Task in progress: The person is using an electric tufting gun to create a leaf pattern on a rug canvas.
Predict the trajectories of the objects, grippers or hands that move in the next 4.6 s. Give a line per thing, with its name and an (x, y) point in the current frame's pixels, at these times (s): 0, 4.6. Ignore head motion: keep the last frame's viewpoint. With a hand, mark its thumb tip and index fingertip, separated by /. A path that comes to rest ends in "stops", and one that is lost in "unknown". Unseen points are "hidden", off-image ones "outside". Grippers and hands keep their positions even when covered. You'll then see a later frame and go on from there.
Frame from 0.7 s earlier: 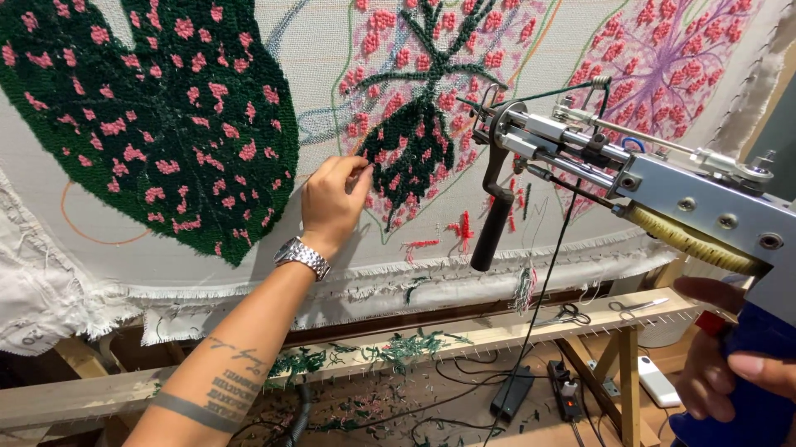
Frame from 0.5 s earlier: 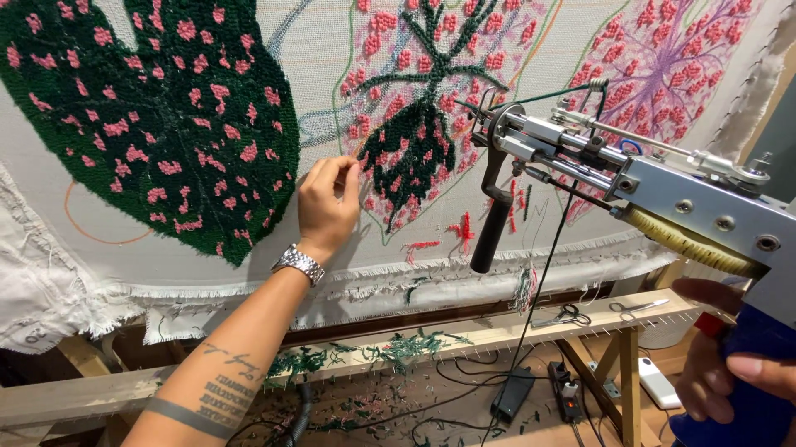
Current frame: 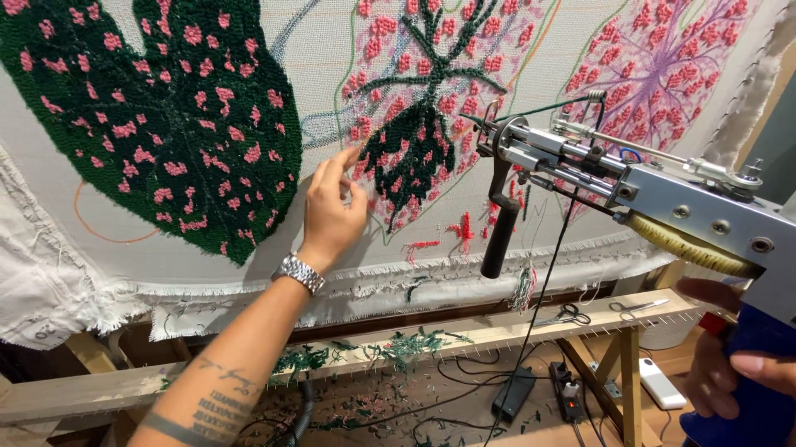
silver and blue electric tufting gun: (687, 221) (604, 275)
left hand: (357, 182)/(355, 151) (482, 277)/(488, 290)
right hand: (730, 337)/(686, 286) (708, 352)/(677, 317)

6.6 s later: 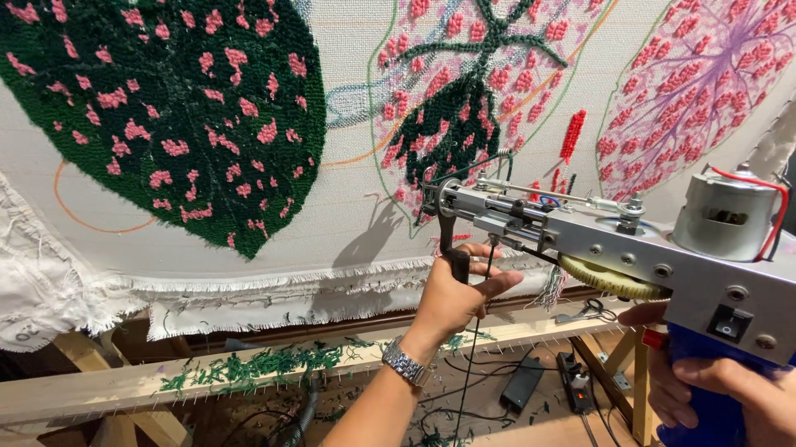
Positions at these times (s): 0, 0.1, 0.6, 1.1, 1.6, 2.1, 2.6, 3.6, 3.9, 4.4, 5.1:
silver and blue electric tufting gun: (647, 267) (642, 264) (604, 255) (571, 242) (518, 249) (516, 263) (510, 261) (518, 255) (566, 255) (670, 257) (638, 258)
left hand: (519, 277)/(498, 259) (514, 275)/(495, 257) (491, 265)/(474, 257) (473, 248)/(462, 243) (421, 234)/(412, 235) (389, 217)/(367, 218) (389, 214)/(369, 223) (388, 203)/(364, 214) (427, 235)/(415, 246) (503, 248)/(522, 254) (495, 255)/(500, 260)
right hand: (769, 372)/(728, 328) (679, 369)/(649, 326) (634, 359)/(603, 319) (586, 343)/(562, 301) (511, 333)/(515, 304) (499, 350)/(496, 322) (497, 343)/(498, 304) (509, 338)/(508, 302) (590, 352)/(592, 302) (717, 390)/(662, 316) (669, 355)/(637, 321)

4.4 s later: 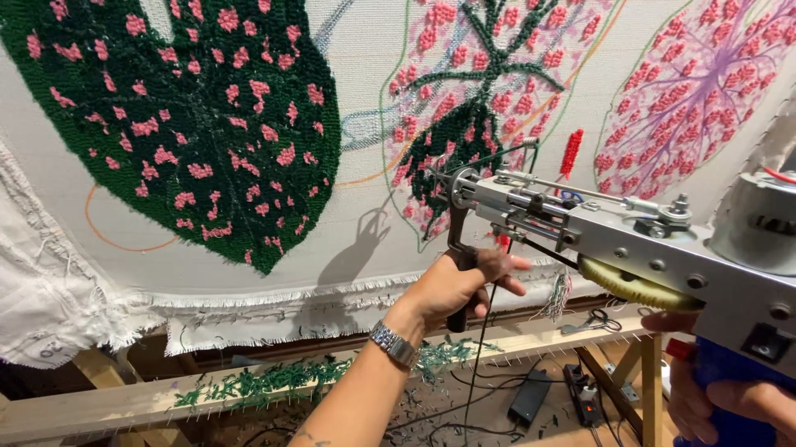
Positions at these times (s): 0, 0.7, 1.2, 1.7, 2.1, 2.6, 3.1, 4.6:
silver and blue electric tufting gun: (665, 267) (636, 268) (644, 271) (649, 270) (623, 260) (589, 251) (542, 259) (683, 244)
left hand: (507, 261)/(525, 266) (500, 268)/(505, 272) (500, 262)/(512, 270) (500, 259)/(512, 269) (487, 274)/(497, 281) (482, 258)/(478, 271) (452, 237)/(450, 244) (454, 199)/(442, 198)
right hand: (718, 394)/(662, 324) (670, 361)/(638, 329) (691, 368)/(644, 331) (693, 370)/(637, 324) (670, 361)/(628, 325) (622, 349)/(594, 321) (538, 332)/(530, 316) (731, 368)/(670, 298)

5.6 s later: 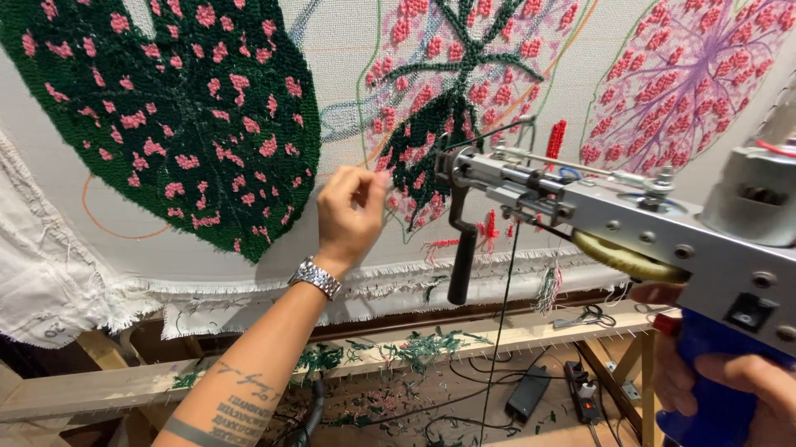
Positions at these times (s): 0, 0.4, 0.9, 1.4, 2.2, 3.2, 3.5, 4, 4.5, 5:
silver and blue electric tufting gun: (659, 242) (599, 259) (615, 257) (613, 260) (596, 260) (573, 250) (543, 250) (515, 252) (510, 257) (534, 263)
left hand: (379, 175)/(377, 178) (393, 196)/(389, 188) (369, 204)/(367, 205) (397, 192)/(392, 189) (477, 266)/(488, 272) (467, 268)/(476, 276) (455, 247)/(459, 256) (423, 236)/(422, 243) (420, 236)/(410, 249) (426, 242)/(432, 248)
right hand: (715, 368)/(666, 316) (648, 370)/(616, 323) (663, 370)/(630, 322) (662, 369)/(627, 323) (648, 362)/(615, 322) (615, 349)/(595, 304) (572, 340)/(552, 301) (509, 322)/(510, 313) (508, 321)/(500, 306) (536, 337)/(526, 313)

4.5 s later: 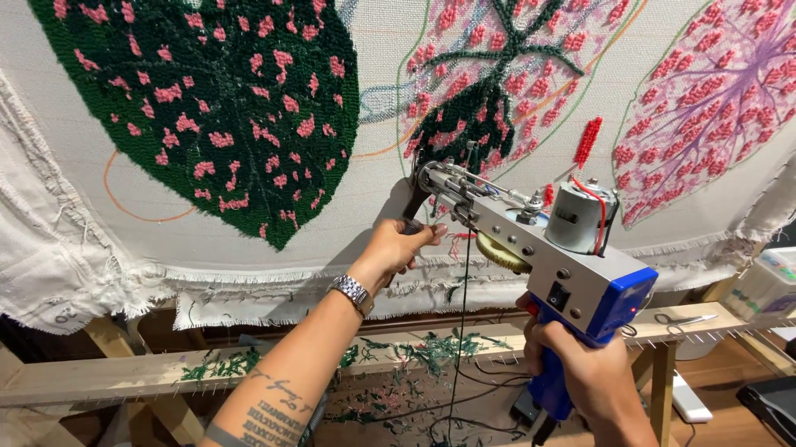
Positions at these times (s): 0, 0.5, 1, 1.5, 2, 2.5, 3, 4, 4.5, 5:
silver and blue electric tufting gun: (542, 257) (569, 265) (575, 260) (653, 264) (678, 264) (664, 264) (669, 264) (639, 263) (648, 262) (651, 263)
left hand: (444, 230)/(431, 243) (451, 237)/(455, 243) (453, 228)/(453, 237) (512, 262)/(527, 257) (521, 278)/(523, 289) (518, 274)/(525, 270) (514, 263)/(527, 263) (500, 262)/(508, 276) (504, 262)/(512, 276) (500, 270)/(508, 268)
right hand: (542, 324)/(532, 308) (571, 342)/(560, 317) (578, 338)/(555, 313) (709, 386)/(661, 327) (752, 387)/(681, 322) (707, 362)/(663, 338) (712, 364)/(663, 328) (693, 361)/(642, 327) (694, 365)/(637, 331) (700, 361)/(643, 331)

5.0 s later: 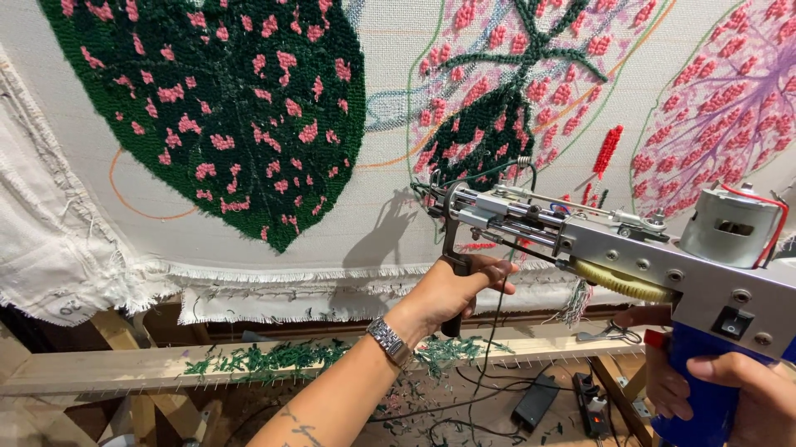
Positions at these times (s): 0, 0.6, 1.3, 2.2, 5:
silver and blue electric tufting gun: (653, 267) (660, 271) (658, 269) (599, 248) hidden
left hand: (500, 270)/(508, 268) (509, 268)/(520, 276) (518, 267)/(525, 277) (495, 241)/(491, 252) (415, 163)/(410, 164)
right hand: (699, 367)/(643, 334) (705, 376)/(644, 332) (710, 385)/(651, 333) (630, 346)/(595, 306) unknown

